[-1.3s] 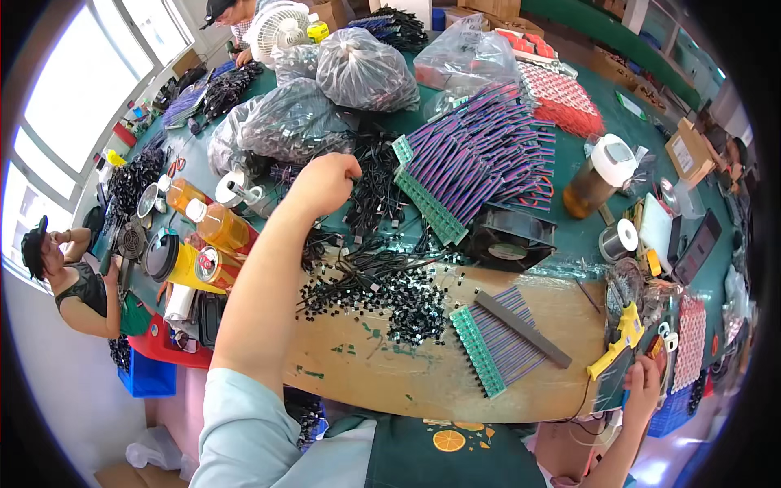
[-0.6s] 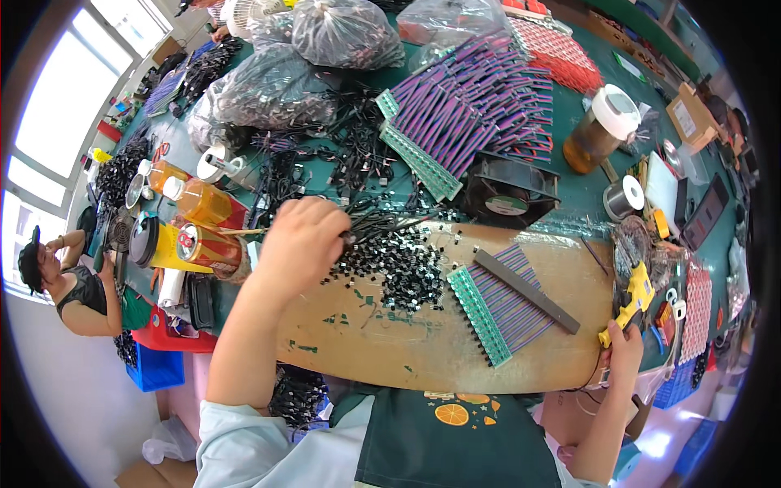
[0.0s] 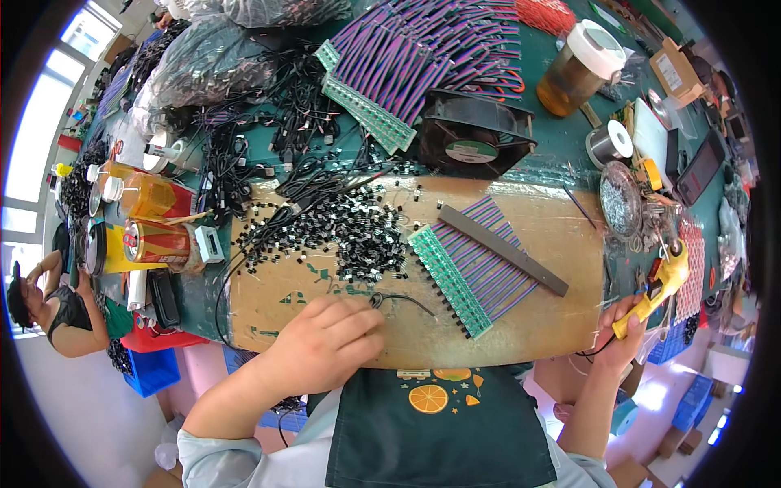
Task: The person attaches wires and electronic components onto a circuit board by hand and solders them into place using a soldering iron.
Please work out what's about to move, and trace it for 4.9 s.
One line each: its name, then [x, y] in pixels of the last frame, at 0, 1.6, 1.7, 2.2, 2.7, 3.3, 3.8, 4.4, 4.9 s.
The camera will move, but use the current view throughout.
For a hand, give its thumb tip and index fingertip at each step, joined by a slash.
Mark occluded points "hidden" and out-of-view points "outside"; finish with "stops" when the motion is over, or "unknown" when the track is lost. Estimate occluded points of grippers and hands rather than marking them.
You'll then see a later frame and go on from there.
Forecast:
yellow soldering gun: [670, 268] [532, 272] [531, 275] [532, 291] [511, 308] [509, 312] [509, 313] [506, 311] [527, 312]
black USB cable: [381, 299] hidden [375, 272] hidden hidden hidden hidden hidden hidden
left hand: [364, 351]/[375, 340] [400, 311]/[405, 301] [394, 263]/[395, 257] [399, 245]/[403, 237] stops
right hand: [634, 313]/[633, 291] [509, 338]/[515, 293] [517, 346]/[513, 309] [517, 355]/[506, 308] [490, 355]/[495, 349] [485, 363]/[487, 342] [486, 359]/[490, 348] [485, 360]/[487, 344] [498, 366]/[499, 320]

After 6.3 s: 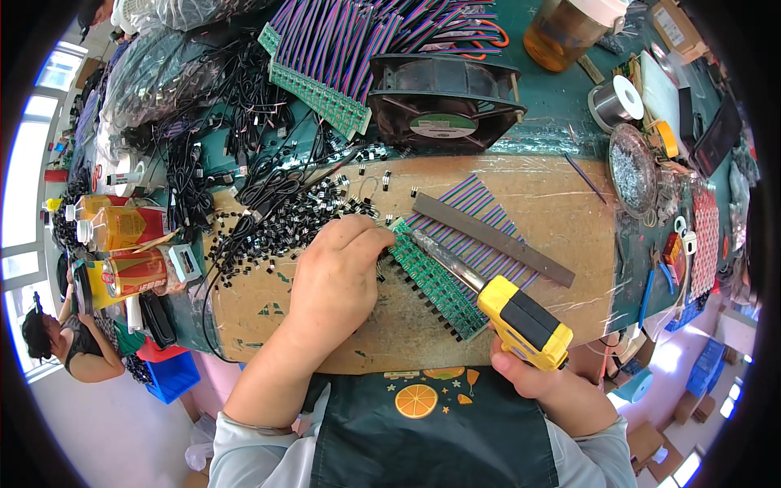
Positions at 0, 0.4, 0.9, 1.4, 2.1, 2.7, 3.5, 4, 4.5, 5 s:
yellow soldering gun: [506, 305] [507, 305] [505, 305] [514, 304] [532, 300] [522, 299] [520, 316] [512, 321] [509, 317] [523, 313]
black USB cable: hidden hidden hidden hidden hidden [332, 155] hidden hidden [287, 269] [286, 270]
right hand: [487, 360]/[496, 345] [487, 359]/[495, 343] [486, 359]/[495, 344] [490, 361]/[492, 345] [499, 358]/[502, 309] [494, 357]/[495, 308] [491, 364]/[499, 358] [489, 371]/[495, 357] [491, 366]/[498, 351] [494, 370]/[497, 327]

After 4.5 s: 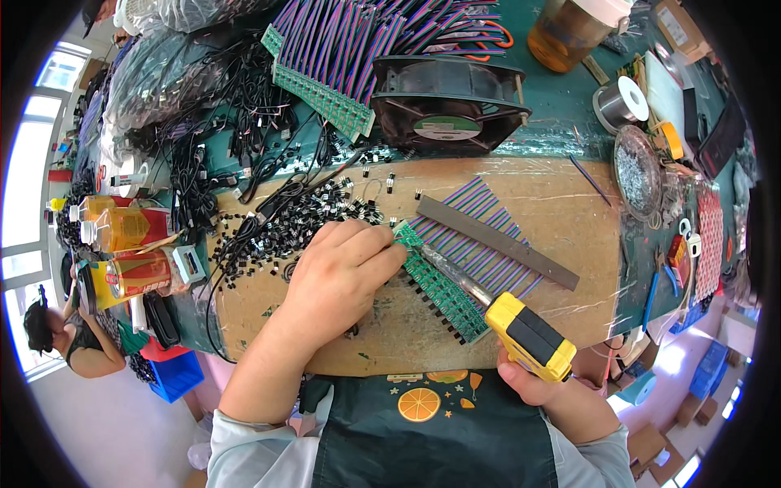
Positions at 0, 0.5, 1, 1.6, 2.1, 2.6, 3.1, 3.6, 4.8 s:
yellow soldering gun: [512, 320] [527, 316] [526, 311] [520, 312] [517, 313] [507, 308] [498, 305] [511, 307] [528, 306]
black USB cable: [290, 271] [289, 272] [287, 272] [302, 294] stops
left hand: [375, 269]/[401, 251] [376, 268]/[401, 252] [375, 268]/[400, 251] [390, 271]/[407, 253] [392, 270]/[404, 247] [390, 268]/[400, 246] [392, 269]/[402, 247] [391, 268]/[402, 244] [334, 264]/[337, 257]
right hand: [494, 369]/[501, 353] [497, 372]/[501, 330] [499, 365]/[501, 344] [498, 368]/[501, 339] [497, 368]/[504, 352] [490, 363]/[499, 349] [486, 362]/[494, 328] [490, 363]/[496, 342] [501, 358]/[504, 347]

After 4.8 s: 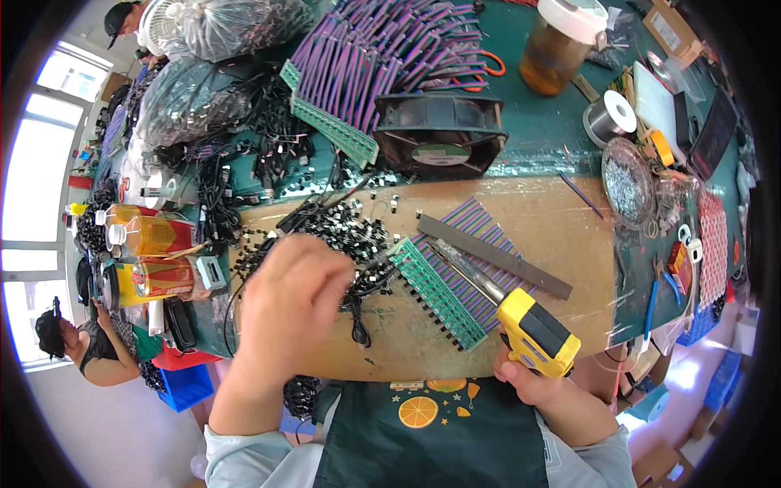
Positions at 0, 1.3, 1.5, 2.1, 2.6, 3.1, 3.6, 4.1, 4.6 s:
yellow soldering gun: [522, 316] [516, 317] [513, 327] [515, 329] [512, 329] [512, 328] [525, 334] [514, 337] [518, 339]
left hand: [340, 273]/[342, 267] [392, 281]/[397, 274] [391, 278]/[398, 269] [391, 283]/[402, 269] [394, 287]/[406, 272] unknown
right hand: [497, 366]/[500, 355] [486, 369]/[493, 356] [487, 378]/[495, 368] [492, 383]/[503, 369] [492, 376]/[501, 362] [494, 377]/[502, 364] [503, 390]/[509, 375] [492, 385]/[502, 374] [495, 386]/[502, 378]

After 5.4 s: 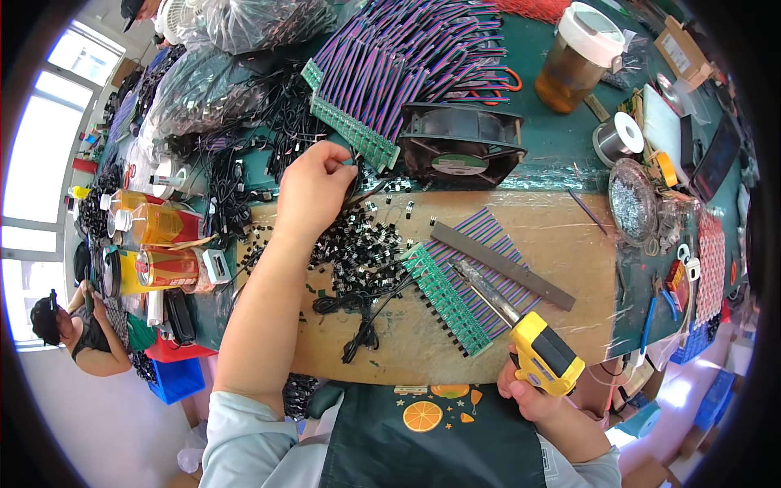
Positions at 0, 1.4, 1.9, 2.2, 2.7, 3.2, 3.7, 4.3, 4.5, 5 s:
yellow soldering gun: [535, 338] [518, 348] [523, 350] [522, 350] [529, 349] [522, 355] [518, 353] [537, 346] stops
black USB cable: [347, 162] hidden hidden hidden hidden hidden hidden hidden [368, 312] [368, 312]
black USB cable: hidden hidden hidden hidden hidden hidden hidden hidden [370, 190] [314, 231]
left hand: [350, 168]/[341, 162] [414, 297]/[424, 281] stops
right hand: [503, 390]/[508, 344] [495, 394]/[504, 381] [497, 395]/[505, 383] [498, 393]/[504, 381] [502, 393]/[507, 379] [499, 399]/[508, 390] [497, 399]/[507, 387] [510, 391]/[511, 393] [514, 387]/[512, 389] [505, 397]/[508, 354]

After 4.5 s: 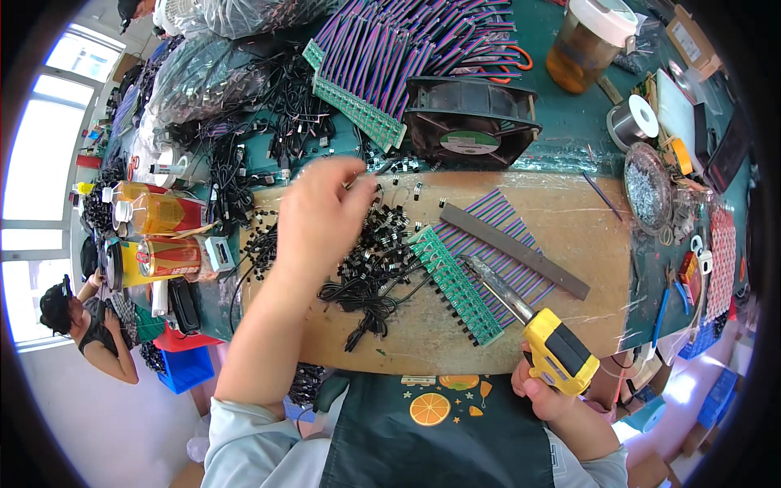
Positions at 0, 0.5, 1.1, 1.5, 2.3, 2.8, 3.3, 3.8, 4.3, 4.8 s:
yellow soldering gun: [549, 334] [545, 335] [552, 331] [553, 331] [499, 303] [520, 313] [542, 328] [536, 340] [533, 346] [543, 346]
black USB cable: [372, 173] [313, 217] [447, 283] [449, 281] [458, 369] [415, 350] [372, 328] [333, 306] stops
left hand: [369, 183]/[355, 169] [306, 183]/[315, 166] [433, 306]/[436, 282] [437, 285]/[441, 276] [429, 389]/[451, 368] [423, 387]/[442, 374] [425, 281]/[429, 273] [426, 284]/[433, 276] [427, 286]/[436, 275] [425, 291]/[435, 276]
right hand: [523, 379]/[521, 381] [513, 389]/[518, 344] [517, 385]/[524, 335] [518, 385]/[524, 337] [479, 372]/[477, 345] [482, 372]/[490, 347] [503, 381]/[512, 370] [505, 390]/[517, 377] [506, 390]/[516, 373] [510, 392]/[520, 383]

